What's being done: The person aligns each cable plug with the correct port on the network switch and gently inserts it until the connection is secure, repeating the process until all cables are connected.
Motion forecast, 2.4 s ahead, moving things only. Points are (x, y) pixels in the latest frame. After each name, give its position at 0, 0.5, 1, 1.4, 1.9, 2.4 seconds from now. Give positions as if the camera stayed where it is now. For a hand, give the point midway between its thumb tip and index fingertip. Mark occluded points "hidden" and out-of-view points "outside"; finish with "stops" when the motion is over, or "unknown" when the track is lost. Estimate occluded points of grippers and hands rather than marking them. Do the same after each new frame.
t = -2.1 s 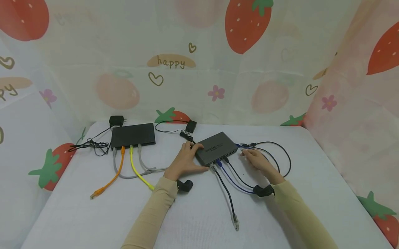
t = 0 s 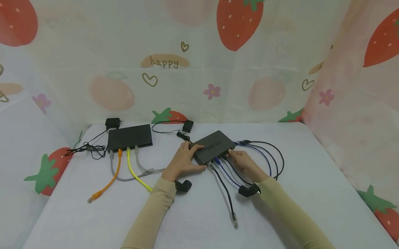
thin black ethernet cable: (269, 167) (270, 166) (253, 175) stops
right hand: (224, 152) (223, 153) (232, 151) (242, 147) (248, 146) (251, 145)

